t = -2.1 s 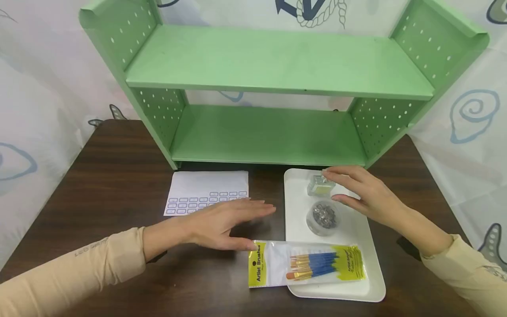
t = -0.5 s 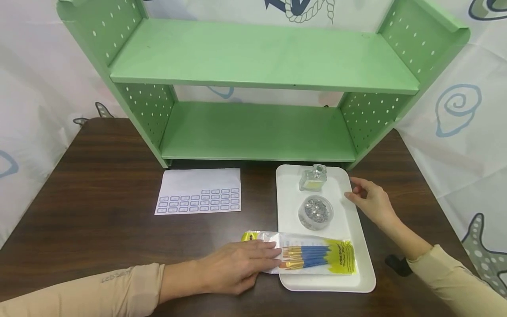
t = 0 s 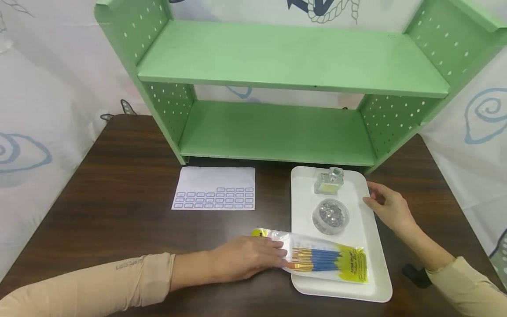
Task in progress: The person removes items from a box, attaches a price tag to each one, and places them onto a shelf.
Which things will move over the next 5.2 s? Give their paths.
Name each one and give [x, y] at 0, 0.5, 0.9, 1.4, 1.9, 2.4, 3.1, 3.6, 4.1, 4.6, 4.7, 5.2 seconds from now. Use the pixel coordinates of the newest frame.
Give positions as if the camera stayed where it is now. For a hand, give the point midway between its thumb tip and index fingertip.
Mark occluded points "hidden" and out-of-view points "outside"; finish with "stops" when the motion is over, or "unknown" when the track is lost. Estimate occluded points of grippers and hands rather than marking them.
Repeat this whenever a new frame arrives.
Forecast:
yellow and clear pack of artist brushes: [309, 257] [285, 250] [262, 241] [247, 239] [233, 239] [227, 241] [223, 243] stops
left hand: [274, 265] [243, 250] [217, 243] [203, 244] [193, 245] [189, 247] [174, 194] [174, 174] stops
right hand: [359, 192] [359, 192] [359, 192] [360, 192] [359, 191] [360, 191] [359, 191] [359, 191] [359, 191] [368, 179] [359, 174] [262, 179]

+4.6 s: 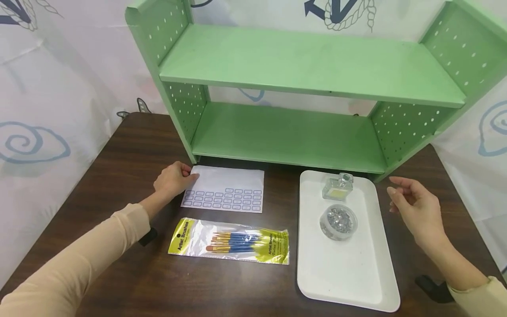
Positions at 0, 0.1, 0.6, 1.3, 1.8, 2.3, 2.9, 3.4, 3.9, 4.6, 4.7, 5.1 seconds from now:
small blue-bordered price sticker: [230, 191] [230, 191] [230, 191] [229, 191] [229, 192] [233, 193] [235, 191] [235, 191] [235, 191] [239, 192] stops
right hand: [378, 185] [370, 180] [271, 181] [258, 181] [255, 183] [257, 183] [262, 184] [262, 185] [264, 184] [251, 182] [246, 184] [246, 183]

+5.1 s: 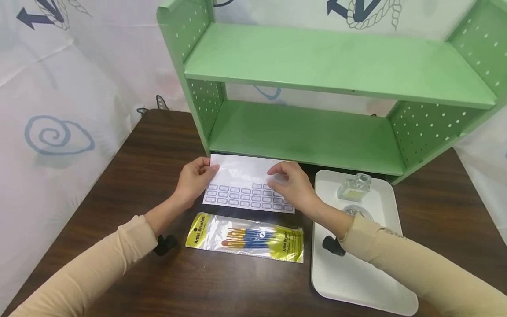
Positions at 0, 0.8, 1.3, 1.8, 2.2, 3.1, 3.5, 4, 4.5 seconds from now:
white sheet of price labels: [250, 183] [253, 186] [251, 191] [251, 191] [252, 192] [257, 190] stops
small blue-bordered price sticker: [257, 186] [260, 188] [257, 193] [257, 194] [258, 195] [264, 192] stops
left hand: [211, 167] [213, 167] [214, 167] [216, 167] [217, 168] [220, 168] stops
right hand: [263, 180] [258, 178] [251, 187] [248, 190] [250, 193] [255, 192] [257, 193] stops

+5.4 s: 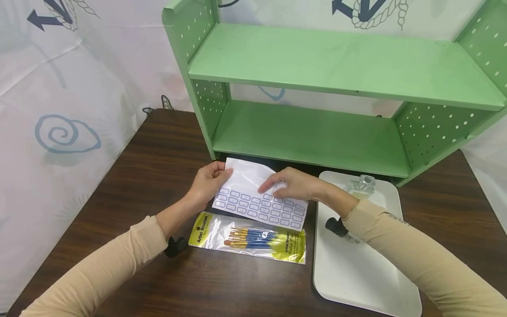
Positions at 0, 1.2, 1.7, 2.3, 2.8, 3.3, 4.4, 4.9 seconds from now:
right hand: [260, 195] [262, 198] [263, 201] [264, 196] [265, 198] [263, 200] [263, 197] [272, 181]

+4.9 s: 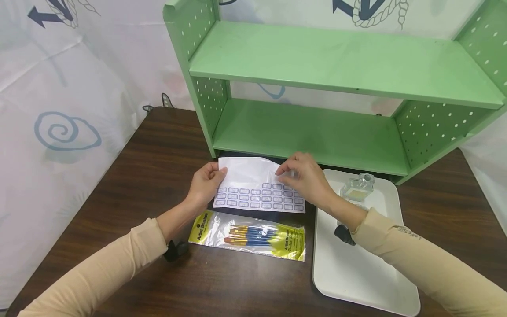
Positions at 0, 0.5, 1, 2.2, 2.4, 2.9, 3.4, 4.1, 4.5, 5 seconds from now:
small blue-bordered price sticker: [267, 186] [269, 188] [269, 189] [271, 190] [270, 192] [273, 190] [281, 194] [290, 205] [280, 215] [278, 225]
left hand: [220, 170] [222, 170] [223, 170] [223, 172] [224, 171] [220, 171] [222, 168] [234, 177] [267, 211] [268, 222]
right hand: [272, 179] [269, 188] [268, 190] [269, 191] [268, 192] [272, 191] [281, 195] [284, 208] [280, 216] [277, 225]

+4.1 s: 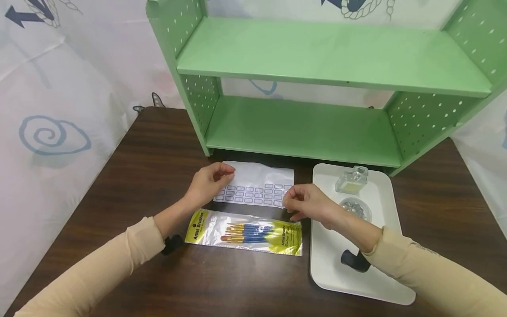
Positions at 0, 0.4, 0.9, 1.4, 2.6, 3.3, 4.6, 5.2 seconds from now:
small blue-bordered price sticker: [284, 202] [275, 212] [273, 222] [271, 223] [270, 224] [270, 224] [269, 232] [269, 234]
left hand: [228, 175] [262, 208] [263, 220] [261, 229] [261, 229] [260, 228] [216, 163] [184, 122]
right hand: [279, 205] [275, 213] [273, 222] [270, 229] stops

